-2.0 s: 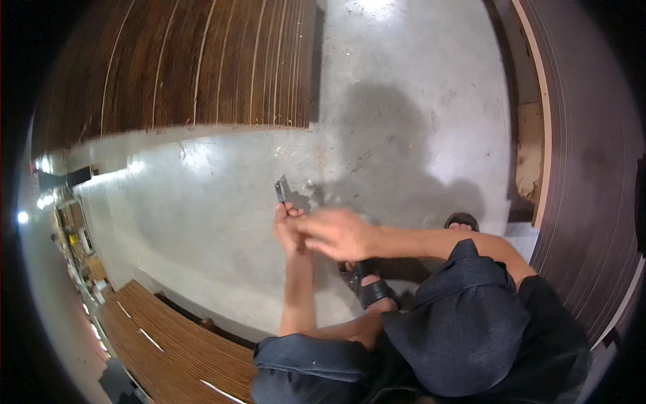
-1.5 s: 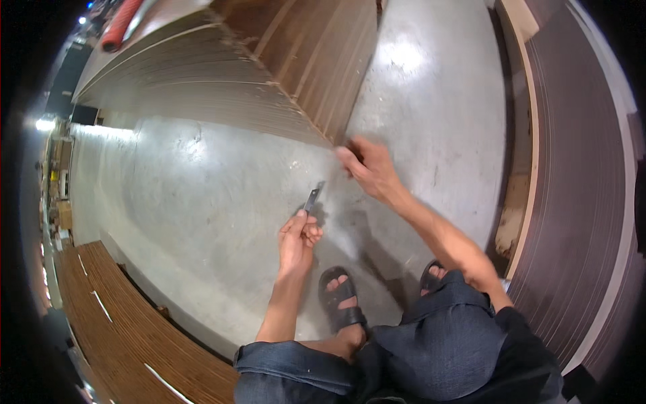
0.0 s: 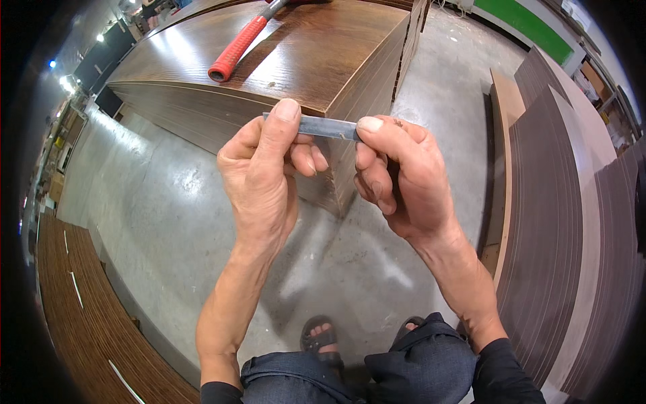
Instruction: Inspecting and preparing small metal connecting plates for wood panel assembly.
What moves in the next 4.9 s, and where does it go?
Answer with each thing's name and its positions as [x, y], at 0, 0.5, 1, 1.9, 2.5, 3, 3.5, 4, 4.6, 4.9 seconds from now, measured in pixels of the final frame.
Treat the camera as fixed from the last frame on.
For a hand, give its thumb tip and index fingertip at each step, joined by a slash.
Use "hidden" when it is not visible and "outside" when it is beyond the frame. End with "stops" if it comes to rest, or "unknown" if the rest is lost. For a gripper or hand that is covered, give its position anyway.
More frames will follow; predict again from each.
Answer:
small flat metal blade: [319, 126] [315, 121] [312, 132] [310, 138] [322, 164] [325, 172] [330, 184] [331, 191] [331, 196] [333, 202]
left hand: [284, 104]/[303, 136] [284, 103]/[298, 135] [284, 114]/[297, 146] [279, 123]/[297, 152] [293, 152]/[306, 173] [300, 161]/[311, 179] [306, 174]/[315, 190] [309, 181]/[318, 195] [311, 186]/[320, 201] [316, 194]/[323, 208]
right hand: [373, 121]/[365, 159] [366, 118]/[362, 157] [359, 127]/[355, 163] [355, 135]/[351, 170] [354, 160]/[354, 188] [354, 168]/[354, 194] [353, 179]/[355, 203] [353, 186]/[354, 207] [353, 189]/[356, 210] [351, 197]/[353, 215]

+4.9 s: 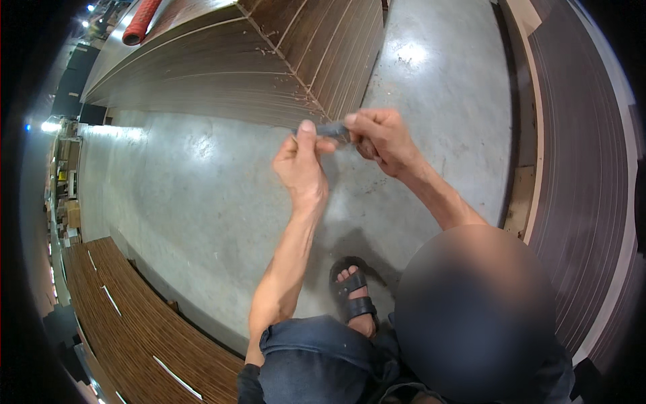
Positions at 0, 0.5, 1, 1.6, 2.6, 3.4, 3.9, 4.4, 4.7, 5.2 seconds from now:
small flat metal blade: [326, 130] [329, 133] [327, 134] [328, 136] [340, 141] [343, 148] [316, 177] [307, 278] [309, 272] [322, 268]
left hand: [303, 125]/[315, 140] [306, 127]/[318, 141] [309, 131]/[320, 144] [308, 133]/[320, 146] [324, 139]/[332, 150] [329, 146]/[336, 158] [304, 176]/[310, 187] [287, 278]/[299, 291] [292, 272]/[301, 286] [303, 265]/[309, 278]
right hand: [347, 120]/[353, 141] [351, 123]/[355, 145] [351, 125]/[355, 144] [351, 128]/[358, 149] [358, 137]/[361, 153] [362, 144]/[364, 159] [371, 130]/[372, 119] unknown

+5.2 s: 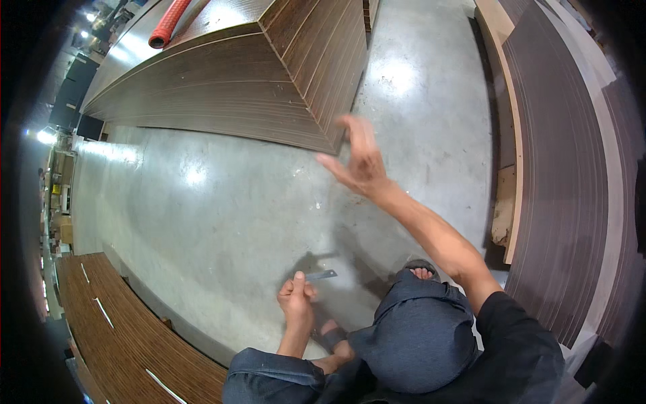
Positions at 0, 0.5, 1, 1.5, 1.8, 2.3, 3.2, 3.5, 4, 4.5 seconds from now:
small flat metal blade: [316, 276] [317, 279] [316, 284] [318, 283] [322, 279] [325, 281] [335, 279] [336, 277] [340, 275] [342, 276]
left hand: [298, 273]/[304, 286] [302, 275]/[307, 288] [302, 280]/[305, 290] [305, 277]/[309, 287] [308, 274]/[312, 285] [309, 274]/[314, 286] [320, 273]/[324, 285] [322, 271]/[325, 284] stops
right hand: [321, 159]/[340, 121] [296, 131]/[324, 81] [340, 169]/[348, 145] [338, 141]/[343, 127] [305, 133]/[346, 74] [337, 147]/[350, 120] [325, 140]/[339, 130] [321, 142]/[335, 133] [323, 140]/[337, 132] [321, 136]/[332, 128]

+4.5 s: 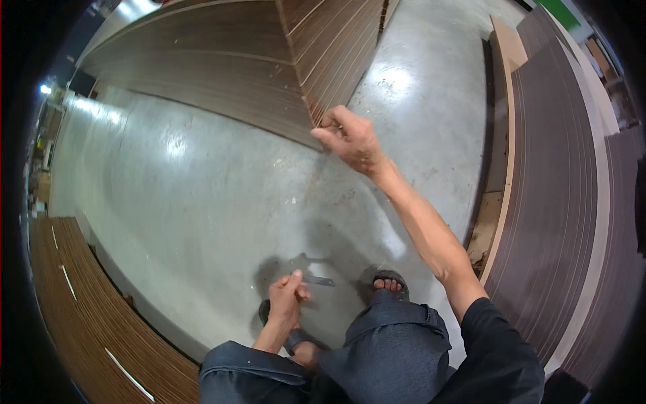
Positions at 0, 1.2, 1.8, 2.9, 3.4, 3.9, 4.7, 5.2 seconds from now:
small flat metal blade: [313, 280] [315, 281] [313, 280] [208, 93] [200, 155] [206, 151] [231, 161] [224, 149]
left hand: [297, 272]/[299, 284] [300, 272]/[303, 284] [299, 272]/[301, 286] [167, 94]/[181, 113] [167, 156]/[178, 186] [173, 152]/[184, 178] [199, 158]/[210, 176] [187, 149]/[201, 171]
right hand: [315, 133]/[328, 127] [290, 97]/[319, 72] [300, 49]/[320, 50] [293, 47]/outside [260, 26]/outside [254, 21]/outside [248, 17]/outside [256, 12]/outside

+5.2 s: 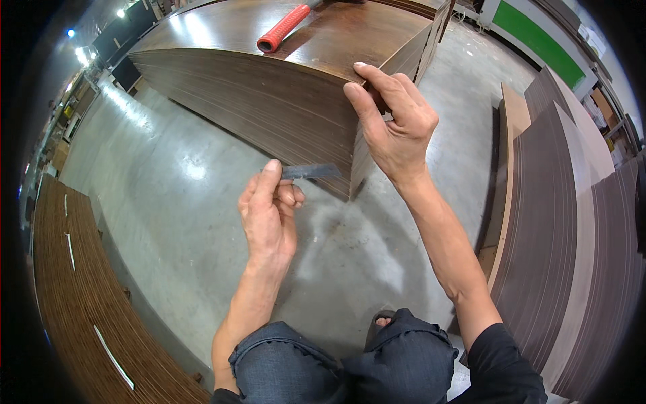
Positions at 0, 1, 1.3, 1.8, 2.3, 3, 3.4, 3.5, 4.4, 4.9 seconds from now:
small flat metal blade: [301, 172] [285, 118] [340, 104] [344, 93] [347, 105] [353, 119] [349, 102] [350, 110] [357, 107] [360, 125]
left hand: [271, 163]/[279, 182] [253, 113]/[258, 131] [302, 91]/[310, 112] [315, 79]/[324, 96] [320, 85]/[329, 105] [319, 114]/[328, 134] [315, 111]/[329, 133] [316, 114]/[330, 134] [326, 98]/[329, 117] [332, 112]/[332, 130]
right hand: [352, 88]/[361, 65] [354, 92]/[368, 66] [388, 125]/[374, 128] [389, 89]/[374, 115] [390, 97]/[376, 123] [391, 103]/[379, 131] [386, 75]/[371, 106] [385, 80]/[371, 112] [394, 99]/[378, 126] [391, 117]/[377, 141]

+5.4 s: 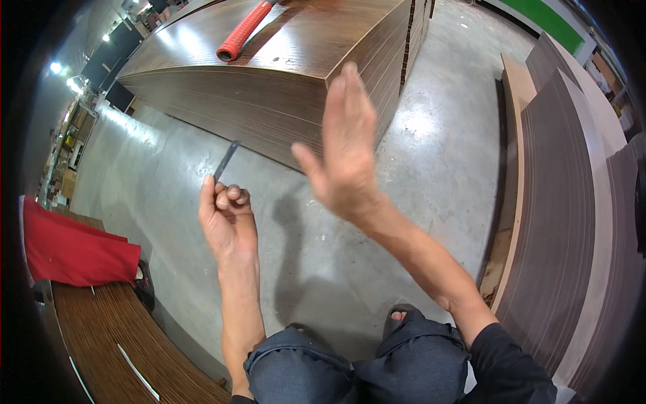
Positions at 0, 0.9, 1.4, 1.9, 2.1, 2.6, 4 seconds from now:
small flat metal blade: [224, 164] [313, 175] [335, 154] [334, 157] [341, 180] [348, 189] [344, 179]
left hand: [208, 175]/[217, 189] [282, 172]/[284, 192] [314, 148]/[316, 164] [312, 159]/[317, 174] [318, 178]/[322, 191] [328, 187]/[330, 197] [326, 173]/[327, 186]
right hand: [309, 144]/[330, 91] [354, 186]/[361, 167] [362, 148]/[351, 168] [360, 143]/[353, 167] [359, 160]/[354, 183] [366, 178]/[360, 196] [363, 171]/[356, 189]

